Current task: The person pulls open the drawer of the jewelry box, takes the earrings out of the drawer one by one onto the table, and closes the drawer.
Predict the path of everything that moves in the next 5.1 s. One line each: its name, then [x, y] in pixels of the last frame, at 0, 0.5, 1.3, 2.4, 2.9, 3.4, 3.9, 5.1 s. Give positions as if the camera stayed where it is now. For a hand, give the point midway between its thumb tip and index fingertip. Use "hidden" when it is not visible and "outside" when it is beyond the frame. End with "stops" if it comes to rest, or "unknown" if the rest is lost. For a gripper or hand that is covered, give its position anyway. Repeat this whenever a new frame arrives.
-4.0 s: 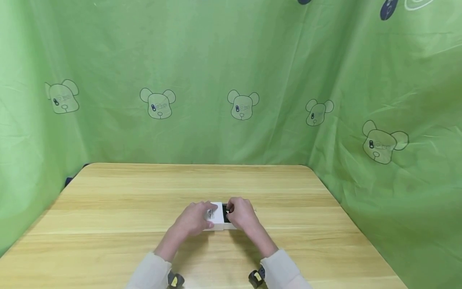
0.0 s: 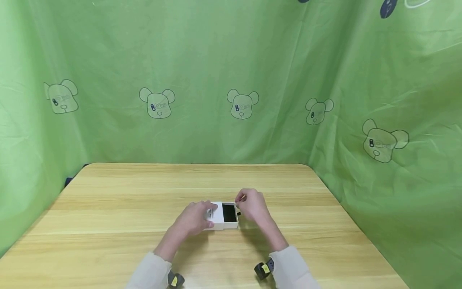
small silver earring: [237, 203] [243, 202] [258, 202] [261, 209] stops
right hand: [248, 203] [255, 199] [269, 198] [273, 205] stops

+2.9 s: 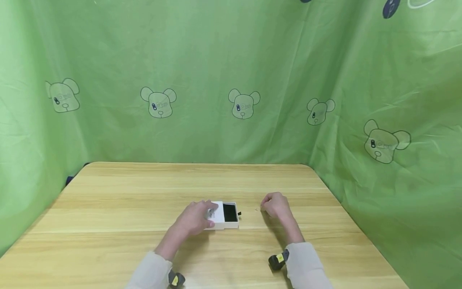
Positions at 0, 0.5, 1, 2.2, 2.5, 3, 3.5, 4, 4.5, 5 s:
right hand: [273, 206] [273, 206] [273, 206] [273, 206] [273, 203] [268, 199] [260, 200] [254, 203] [247, 210] [246, 213]

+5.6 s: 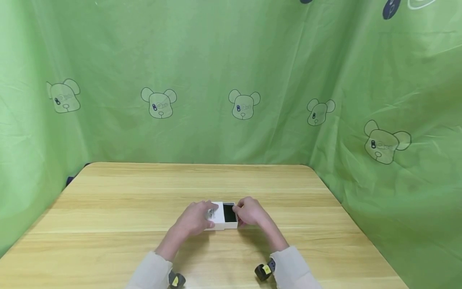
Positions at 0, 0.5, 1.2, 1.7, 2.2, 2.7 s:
right hand: [245, 211] [243, 211] [239, 212] [234, 213] [232, 215] unknown

